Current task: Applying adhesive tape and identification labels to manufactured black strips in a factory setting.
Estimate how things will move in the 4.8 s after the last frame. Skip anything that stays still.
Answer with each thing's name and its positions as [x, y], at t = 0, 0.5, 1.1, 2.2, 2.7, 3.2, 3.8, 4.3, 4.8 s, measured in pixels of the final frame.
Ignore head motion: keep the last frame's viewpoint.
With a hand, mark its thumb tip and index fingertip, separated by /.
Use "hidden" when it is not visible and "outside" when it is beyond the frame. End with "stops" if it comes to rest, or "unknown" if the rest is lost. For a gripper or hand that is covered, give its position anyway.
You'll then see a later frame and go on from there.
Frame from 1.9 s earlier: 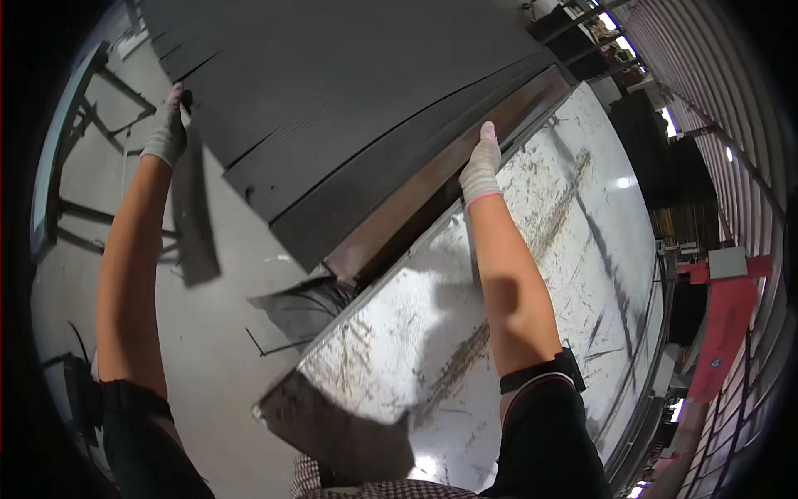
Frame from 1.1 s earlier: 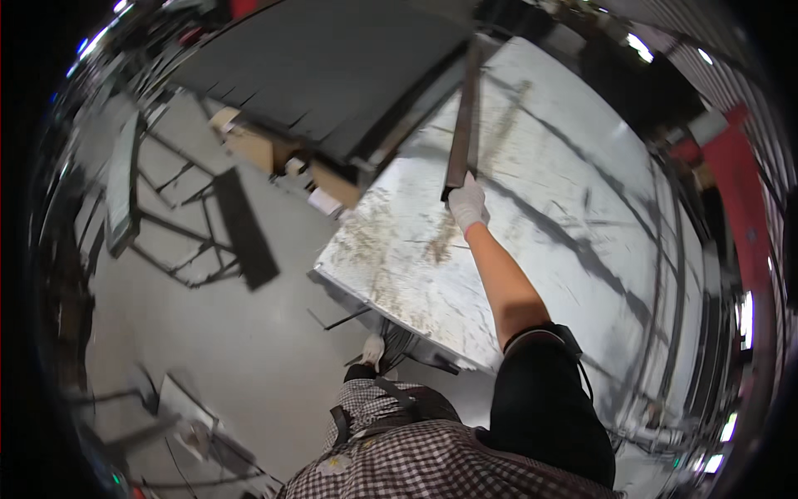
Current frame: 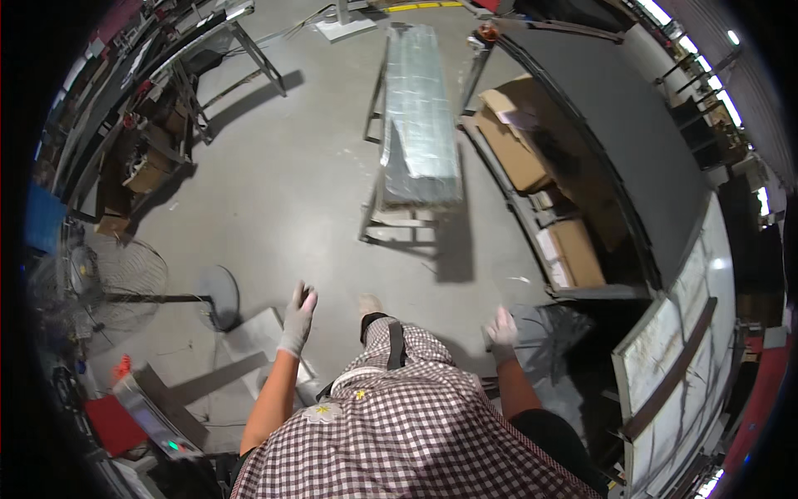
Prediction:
metal trestle bench with wrapped top: [418, 112] [433, 105] [431, 57] hidden hidden hidden hidden hidden hidden
left hand: [306, 300]/[295, 290] [232, 268]/[234, 272] [273, 50]/[273, 53] outside outside/[507, 4] outside/[548, 2] outside/[540, 2] outside outside
right hand: [500, 310]/[492, 308] [500, 199]/[484, 211] [399, 33]/[412, 30] [511, 32]/[506, 34] [565, 34]/[561, 38] [610, 35]/[610, 39] [617, 28]/[620, 32] [593, 9]/[593, 12] outside

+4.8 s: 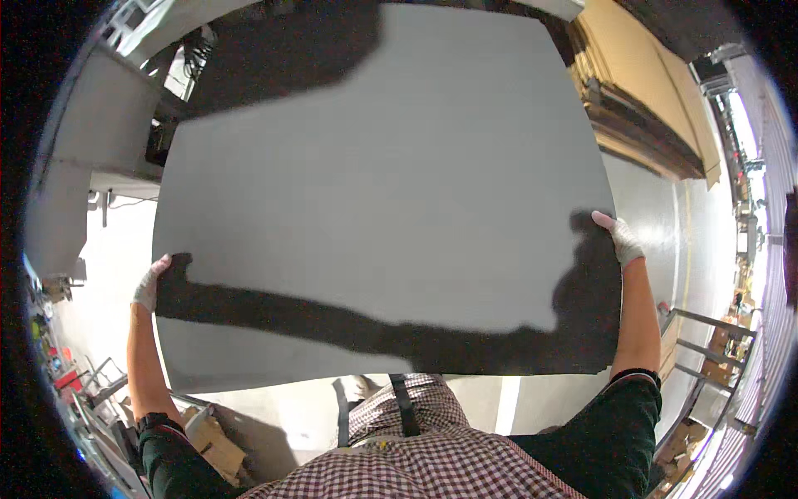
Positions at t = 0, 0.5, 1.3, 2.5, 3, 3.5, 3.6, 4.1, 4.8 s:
large dark gray foam sheets: [380, 193] [324, 343] [323, 497] hidden hidden hidden hidden hidden hidden
left hand: [166, 260]/[184, 259] [178, 359]/[192, 355] [212, 456]/[215, 447] outside outside [116, 460]/[122, 477] [112, 454]/[120, 470] [108, 447]/[113, 453] [91, 427]/[95, 432]
right hand: [595, 217]/[592, 221] [551, 392]/[552, 381] [491, 448]/[519, 424] [209, 451]/[186, 425] unknown

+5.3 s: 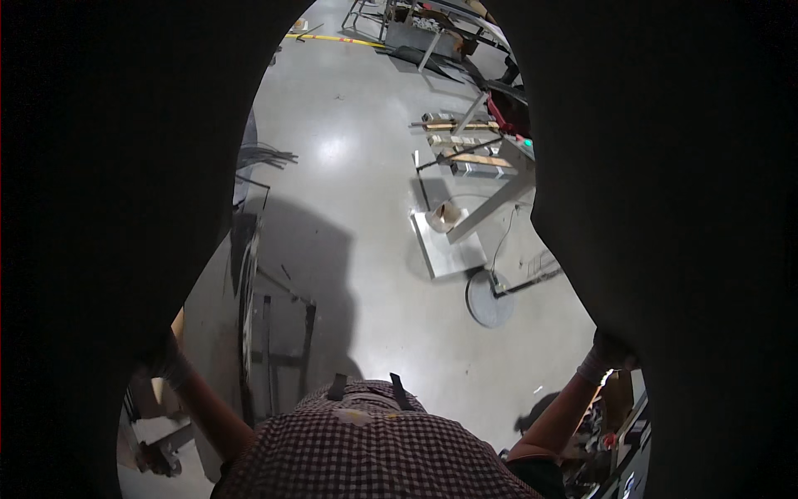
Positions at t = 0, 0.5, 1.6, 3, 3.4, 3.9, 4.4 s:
large dark gray foam sheets: [175, 100] outside outside outside outside outside outside
left hand: [125, 358]/[125, 319] [182, 138]/[165, 126] [262, 7]/[255, 7] outside outside [212, 6]/[205, 16] [205, 3]/[197, 12]
right hand: [642, 359]/[649, 316] [563, 148]/[563, 128] outside outside outside outside outside

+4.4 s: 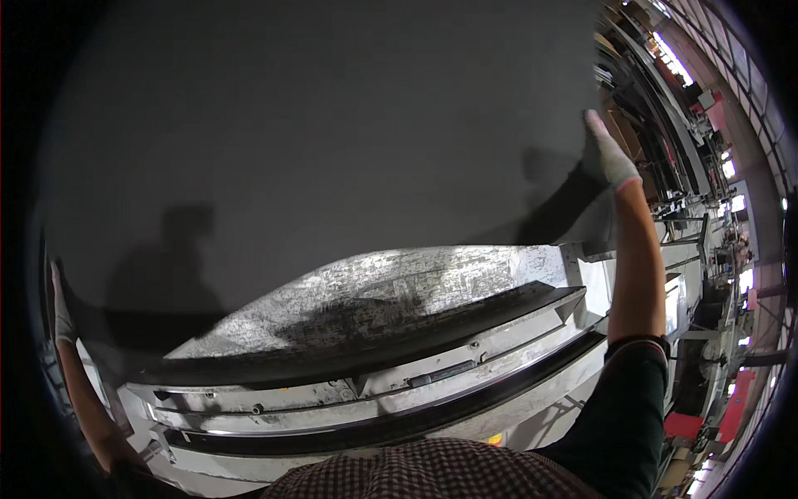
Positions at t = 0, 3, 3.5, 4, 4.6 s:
large dark gray foam sheets: [330, 125] [361, 315] [363, 321] [358, 280] [242, 187]
right hand: [600, 135]/[579, 116] [547, 190]/[552, 198] [552, 197]/[557, 204] [519, 269]/[547, 223] [541, 231]/[557, 215]

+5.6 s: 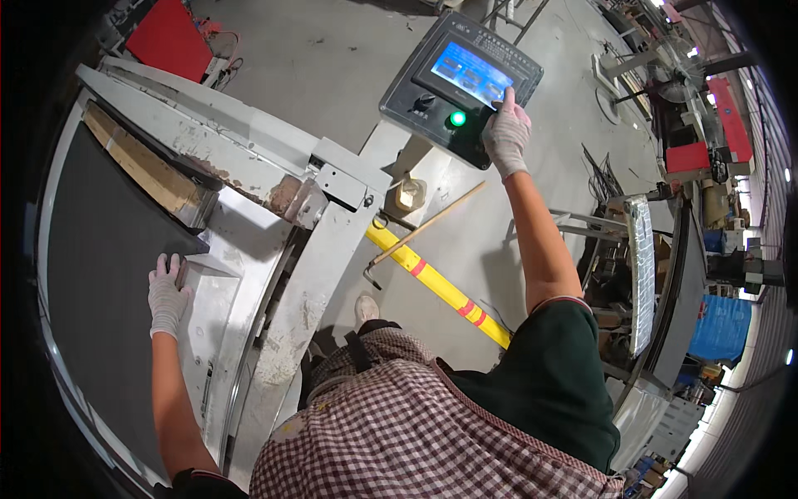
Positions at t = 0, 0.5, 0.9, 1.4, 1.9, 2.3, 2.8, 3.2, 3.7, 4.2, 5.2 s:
long brown bar: hidden hidden hidden hidden hidden hidden outside outside outside outside [125, 455]
left hand: [184, 295]/[174, 255] [188, 295]/[177, 259] [192, 295]/[177, 262] [186, 325]/[170, 290] [185, 319]/[169, 297] [238, 400]/[193, 370] outside outside outside outside [136, 453]/[126, 448]
right hand: [497, 116]/[508, 89] [488, 104]/[490, 82] [493, 106]/[494, 79] [495, 103]/[497, 77] [475, 113]/[493, 78] [350, 373]/[342, 364] outside outside outside outside outside

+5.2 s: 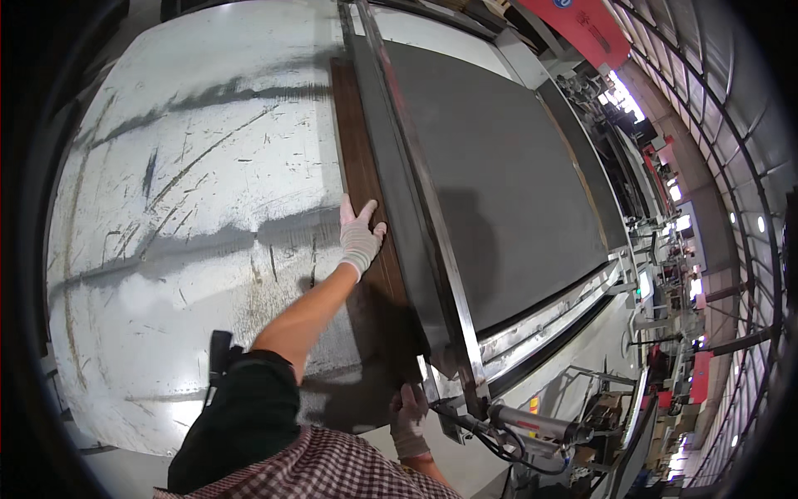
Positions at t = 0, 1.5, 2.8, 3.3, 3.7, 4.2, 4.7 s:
left hand: [367, 226]/[348, 199] [388, 248]/[359, 221] [557, 381]/[559, 370] [584, 274]/[590, 254] [573, 266]/[576, 252] [575, 271]/[575, 257] [600, 290]/[604, 276]
right hand: [409, 385]/[403, 389] [401, 384]/[407, 368] [581, 405]/[580, 399] [607, 362]/[607, 359] [643, 308]/[650, 305] [645, 297]/[652, 294] [652, 284]/[655, 273]

